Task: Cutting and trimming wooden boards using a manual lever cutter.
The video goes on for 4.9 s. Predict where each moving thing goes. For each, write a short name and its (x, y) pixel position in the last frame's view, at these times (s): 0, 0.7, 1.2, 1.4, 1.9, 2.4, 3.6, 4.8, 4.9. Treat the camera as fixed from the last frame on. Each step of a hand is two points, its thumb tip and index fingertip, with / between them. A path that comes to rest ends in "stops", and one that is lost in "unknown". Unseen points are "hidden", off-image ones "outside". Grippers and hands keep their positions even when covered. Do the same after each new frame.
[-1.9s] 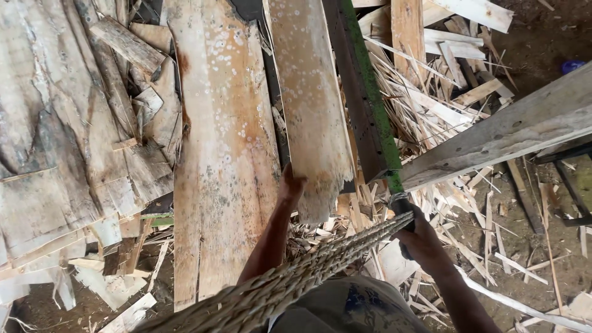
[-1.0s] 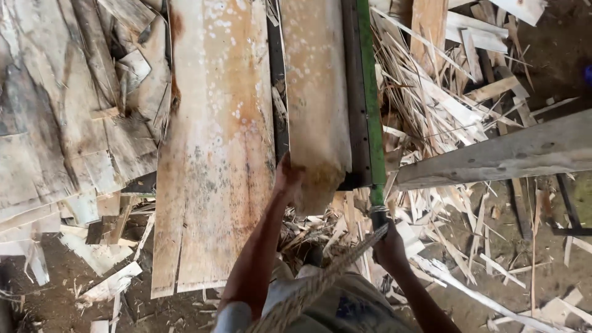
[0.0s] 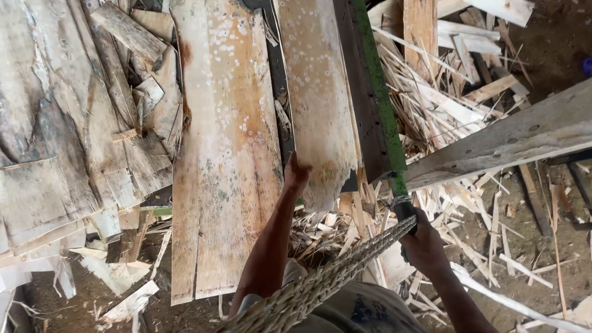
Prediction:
narrow spotted wood veneer board: (317, 81) (329, 84) (355, 61) (355, 61) (355, 61) (343, 74) (359, 115) (331, 110) (326, 107)
green cutter lever with blade: (377, 97) (378, 111) (381, 102) (391, 82) (370, 102) (394, 99) (396, 82) stops
left hand: (311, 169)/(304, 149) (312, 162)/(294, 142) (444, 208)/(408, 204) (471, 178)/(439, 183) (415, 213)/(415, 205) (319, 193)/(303, 186) (347, 260)/(340, 237) (314, 214)/(315, 211) (312, 214)/(313, 211)
right hand: (399, 229)/(407, 210) (392, 231)/(406, 210) (407, 225)/(417, 223) (435, 211)/(444, 203) (384, 236)/(385, 233) (408, 231)/(412, 226) (331, 229)/(334, 224) (367, 224)/(366, 214) (395, 223)/(390, 209)

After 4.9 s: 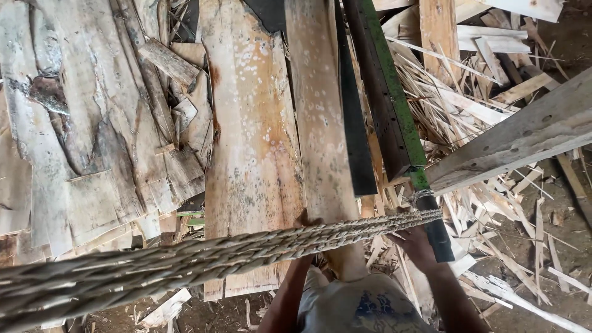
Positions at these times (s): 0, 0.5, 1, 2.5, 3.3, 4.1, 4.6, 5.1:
narrow spotted wood veneer board: (322, 125) (324, 120) (329, 130) (319, 106) (331, 104) (339, 96) stops
green cutter lever with blade: (391, 93) (405, 78) (387, 86) (362, 107) (381, 114) (386, 106) (380, 103) (395, 100)
left hand: (324, 228)/(325, 225) (328, 230)/(325, 221) (330, 223)/(327, 215) (325, 176)/(322, 172) (330, 171)/(316, 162) (434, 214)/(423, 203) (413, 210)/(416, 207) (331, 172)/(304, 159)
right hand: (404, 230)/(399, 217) (445, 227)/(443, 226) (425, 229)/(424, 232) (394, 238)/(402, 226) (399, 244)/(410, 229) (402, 237)/(412, 225) (390, 242)/(398, 232) (402, 241)/(408, 239)

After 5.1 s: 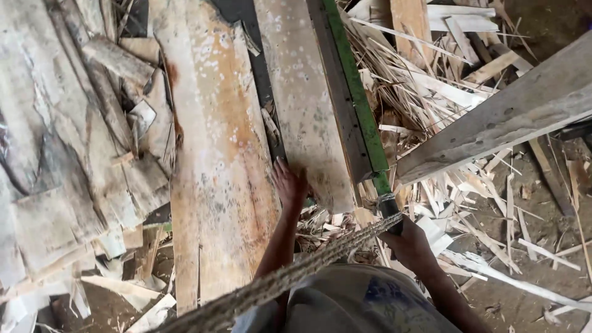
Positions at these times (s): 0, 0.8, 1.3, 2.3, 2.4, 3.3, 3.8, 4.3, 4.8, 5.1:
narrow spotted wood veneer board: (301, 88) (294, 93) (268, 137) (253, 156) (249, 154) (256, 136) (212, 191) (198, 204) (147, 191) (156, 169)
green cutter lever with blade: (356, 93) (374, 131) (342, 152) (286, 176) (286, 176) (286, 176) (286, 176) (260, 154) (284, 137) (315, 139)
left hand: (307, 168)/(277, 157) (285, 161)/(277, 156) (255, 203)/(257, 195) (251, 198)/(251, 192) (246, 194)/(247, 188) (252, 193)/(249, 178) (130, 228)/(141, 223) (235, 193)/(248, 188) (203, 186)/(202, 182) (184, 176)/(180, 171)
right hand: (381, 235)/(388, 232) (376, 230)/(386, 225) (380, 229)/(386, 224) (331, 254)/(328, 256) (358, 272)/(357, 271) (307, 265)/(304, 264) (340, 259)/(337, 261) (398, 234)/(385, 214) (380, 238)/(378, 212) (382, 241)/(384, 213)

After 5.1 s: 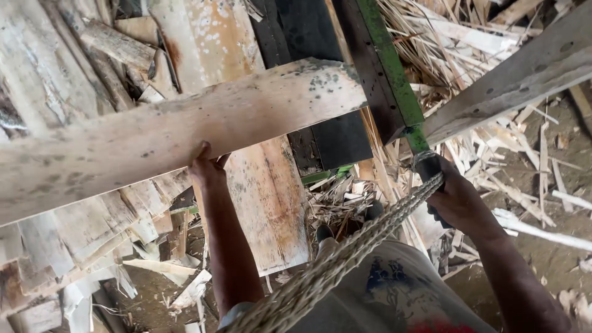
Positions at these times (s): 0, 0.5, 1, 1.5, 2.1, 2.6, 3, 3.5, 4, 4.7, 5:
narrow spotted wood veneer board: (180, 134) (199, 122) (198, 117) (186, 124) (289, 100) (292, 91) (299, 73) (295, 67) (295, 62) (292, 60) (294, 64)
green cutter lever with blade: (387, 60) (393, 74) (391, 73) (368, 48) (370, 46) (357, 50) (353, 50) (318, 62) (300, 60) (305, 52) (307, 54)
left hand: (206, 142)/(201, 138) (216, 135)/(211, 131) (217, 134)/(211, 129) (201, 139)/(190, 130) (283, 145)/(279, 139) (307, 186)/(299, 167) (316, 159)/(295, 137) (306, 136)/(282, 115) (306, 127)/(281, 115) (301, 127)/(286, 117) (302, 129)/(287, 117)
right hand: (419, 191)/(419, 164) (415, 194)/(420, 172) (419, 176)/(422, 162) (404, 183)/(406, 170) (409, 186)/(409, 168) (399, 190)/(407, 170) (395, 187)/(403, 167) (394, 189)/(396, 163) (389, 185)/(392, 160) (387, 180)/(393, 161) (388, 181)/(397, 156)

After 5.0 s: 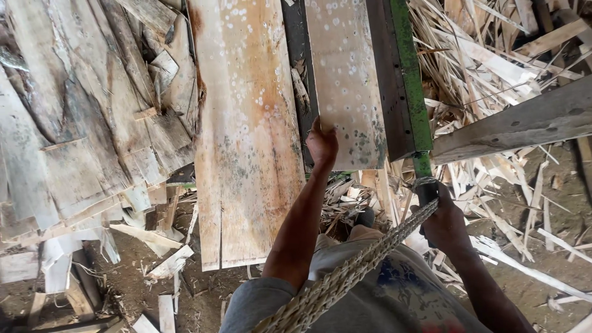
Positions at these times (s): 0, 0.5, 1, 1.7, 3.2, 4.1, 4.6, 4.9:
narrow spotted wood veneer board: (344, 60) (347, 70) (349, 76) (349, 54) (339, 51) (256, 115) (235, 118) (232, 115)
green cutter lever with blade: (408, 74) (414, 86) (424, 92) (417, 76) (413, 74) (404, 73) (415, 72) (420, 68)
left hand: (334, 129)/(321, 113) (335, 128)/(324, 112) (337, 130)/(321, 120) (338, 124)/(327, 118) (320, 125)/(314, 121) (186, 206)/(183, 197) (255, 136)/(266, 132) (243, 113)/(251, 113)
right hand: (414, 206)/(430, 184) (410, 210)/(426, 186) (421, 206)/(431, 189) (410, 206)/(417, 201) (416, 201)/(420, 206) (407, 212)/(412, 206) (412, 216)/(422, 205) (411, 222)/(421, 206)

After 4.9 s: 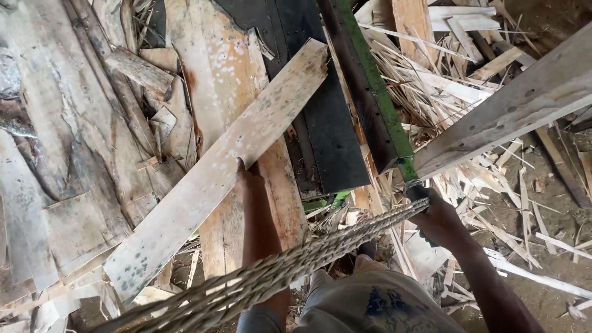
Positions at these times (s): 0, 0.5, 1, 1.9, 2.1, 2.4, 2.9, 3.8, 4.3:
narrow spotted wood veneer board: (227, 162) (225, 177) (197, 158) (218, 164) (210, 170) (226, 197) (194, 214) hidden hidden
green cutter lever with blade: (376, 83) (381, 90) (388, 97) (374, 107) (388, 98) (364, 71) stops
left hand: (236, 158)/(243, 156) (227, 192)/(226, 187) (213, 172)/(205, 171) (234, 172)/(227, 170) (217, 183)/(212, 177) (219, 212)/(215, 206) (190, 243)/(187, 237) (83, 328)/(88, 319) (198, 292)/(201, 281)
right hand: (410, 213)/(415, 198) (420, 217)/(423, 196) (420, 205)/(422, 195) (400, 213)/(407, 205) (418, 205)/(419, 199) (414, 185)/(394, 175) (346, 215)/(344, 198) (72, 325)/(68, 290) (208, 282)/(206, 256)

